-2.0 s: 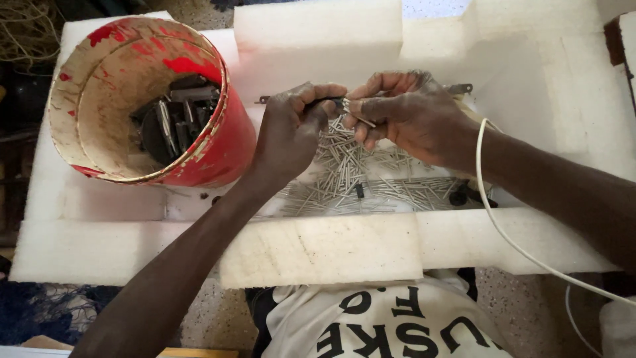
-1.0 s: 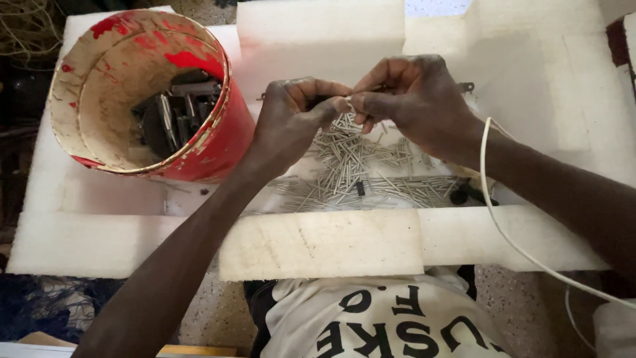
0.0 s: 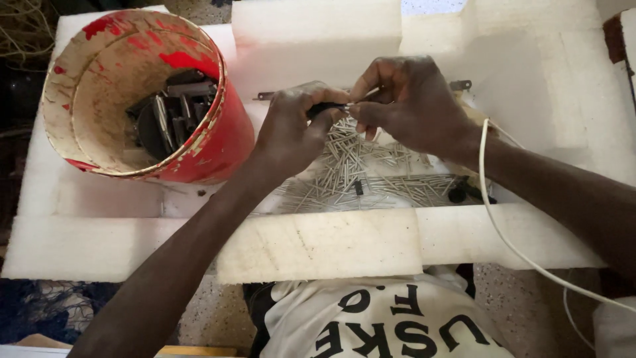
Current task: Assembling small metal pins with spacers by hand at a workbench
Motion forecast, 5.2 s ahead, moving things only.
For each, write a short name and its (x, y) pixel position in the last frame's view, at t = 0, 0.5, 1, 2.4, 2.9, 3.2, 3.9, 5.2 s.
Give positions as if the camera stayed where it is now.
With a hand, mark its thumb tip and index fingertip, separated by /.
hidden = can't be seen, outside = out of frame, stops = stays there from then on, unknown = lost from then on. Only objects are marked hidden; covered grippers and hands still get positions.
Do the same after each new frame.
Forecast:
short black tube: (326, 107) (327, 101) (330, 91) (330, 97) (329, 96) (328, 94) (333, 96) (340, 101)
small bunch of metal pins: (353, 105) (364, 91) (360, 92) (364, 93) (360, 97) (361, 95) (360, 94) (361, 85)
left hand: (338, 111)/(353, 97) (339, 107)/(352, 97) (335, 99)/(345, 80) (338, 103)/(348, 90) (337, 102)/(347, 89) (336, 101)/(347, 87) (339, 100)/(347, 87) (340, 91)/(351, 91)
right hand: (344, 114)/(354, 107) (353, 106)/(362, 82) (368, 92)/(359, 87) (352, 95)/(359, 102) (358, 97)/(357, 98) (353, 104)/(351, 98) (360, 96)/(353, 93) (351, 110)/(356, 89)

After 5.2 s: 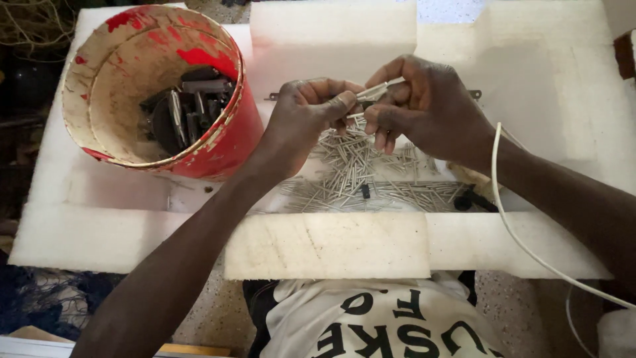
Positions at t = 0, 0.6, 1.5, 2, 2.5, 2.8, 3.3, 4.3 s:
short black tube: (354, 105) (337, 107) (332, 104) (336, 104) (340, 107) (339, 104) (340, 104) (353, 99)
small bunch of metal pins: (376, 91) (361, 86) (367, 106) (367, 108) (372, 117) (372, 113) (374, 107) hidden
left hand: (355, 96)/(365, 96) (343, 95)/(353, 92) (355, 106)/(362, 101) (357, 107)/(364, 99) (359, 112)/(371, 105) (359, 110)/(368, 97) (360, 107)/(368, 92) (351, 100)/(363, 79)
right hand: (365, 114)/(371, 94) (382, 86)/(382, 84) (375, 103)/(378, 105) (375, 106)/(379, 104) (375, 105)/(379, 99) (380, 109)/(373, 105) (378, 96)/(380, 110) (370, 101)/(368, 98)

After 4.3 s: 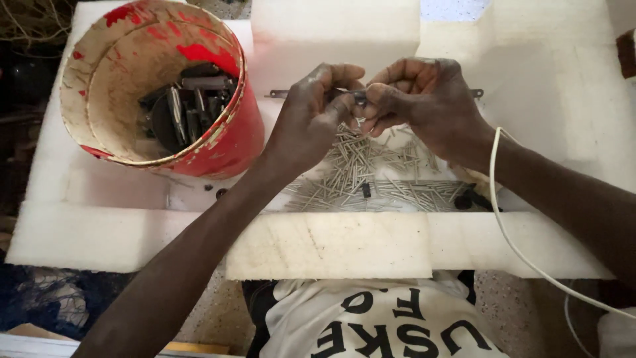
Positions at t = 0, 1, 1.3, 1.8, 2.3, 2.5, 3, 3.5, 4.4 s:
short black tube: (353, 96) (370, 86) (363, 97) (353, 104) (342, 100) (317, 86) hidden hidden hidden
left hand: (350, 97)/(363, 76) (342, 98)/(357, 95) (343, 91)/(363, 91) (357, 101)/(370, 96) (335, 76)/(339, 69) (311, 64)/(322, 45) (353, 192)/(345, 223) (404, 202)/(412, 209) (371, 164)/(359, 181)
right hand: (370, 99)/(367, 95) (399, 78)/(378, 76) (388, 105)/(358, 94) (357, 122)/(348, 115) (364, 120)/(377, 139) (341, 176)/(365, 185) (365, 100)/(376, 122) (366, 104)/(387, 127) (388, 130)/(411, 136)

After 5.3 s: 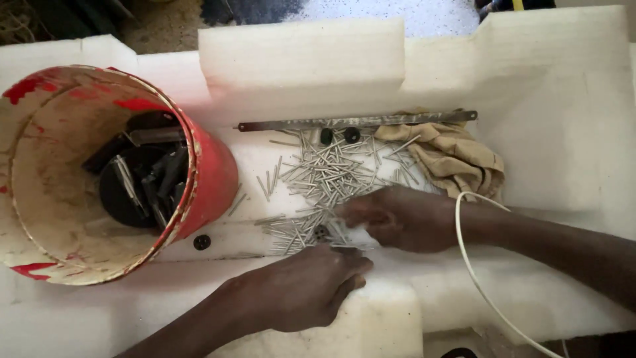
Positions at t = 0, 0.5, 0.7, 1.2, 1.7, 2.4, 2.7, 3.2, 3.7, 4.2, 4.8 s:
short black tube: hidden hidden hidden hidden hidden (343, 183) (328, 169) hidden hidden hidden hidden
left hand: (359, 283)/(344, 293) (359, 286)/(346, 296) (360, 288)/(337, 301) (346, 280)/(333, 294) (350, 275)/(345, 285) (332, 169)/(320, 138) (351, 172)/(354, 144) (288, 168)/(300, 156) (300, 175)/(318, 163) (300, 164)/(309, 163) (304, 179)/(300, 170)
right hand: (382, 226)/(332, 211) (439, 238)/(435, 236) (433, 245)/(431, 235) (434, 243)/(448, 245) (406, 240)/(397, 246) (341, 164)/(335, 155) (329, 139)/(334, 133) (332, 225)/(316, 182) (360, 177)/(355, 169) (355, 176)/(353, 167) (356, 184)/(339, 174)

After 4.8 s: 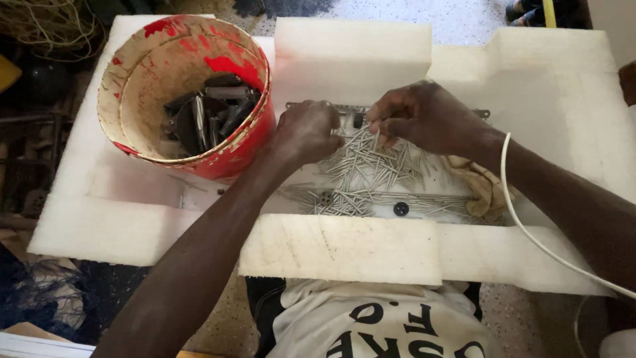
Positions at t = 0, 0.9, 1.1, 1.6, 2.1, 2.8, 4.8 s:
short black tube: hidden hidden hidden (342, 138) (345, 110) hidden hidden
handful of metal pins: hidden hidden hidden (367, 138) (370, 132) (376, 122) (381, 132)
left hand: (339, 143)/(335, 140) (345, 176)/(338, 163) (354, 154)/(341, 155) (368, 132)/(372, 127) (371, 124)/(371, 112) (335, 69)/(344, 86) unknown
right hand: (385, 133)/(372, 126) (374, 133)/(368, 126) (380, 130)/(373, 127) (373, 133)/(362, 130) (370, 117)/(353, 129) (371, 131)/(365, 144) (378, 127)/(378, 142)

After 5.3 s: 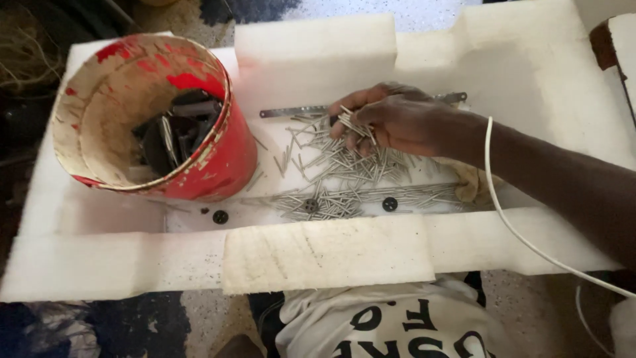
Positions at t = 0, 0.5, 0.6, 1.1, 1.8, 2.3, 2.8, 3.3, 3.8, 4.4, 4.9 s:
short black tube: hidden hidden (228, 258) (300, 89) (332, 135) hidden hidden hidden hidden hidden hidden
handful of metal pins: (356, 125) (359, 131) (362, 136) (362, 123) (356, 139) (359, 142) (364, 140) (361, 142) (361, 142) (344, 126) (345, 111)
right hand: (347, 117)/(329, 120) (340, 111)/(339, 131) (338, 118)/(345, 142) (355, 103)/(338, 109) (360, 146)/(322, 121) (344, 93)/(316, 127) (349, 84)/(323, 107) (348, 79)/(331, 116) (346, 75)/(324, 119) (346, 119)/(340, 116) (352, 105)/(344, 102)

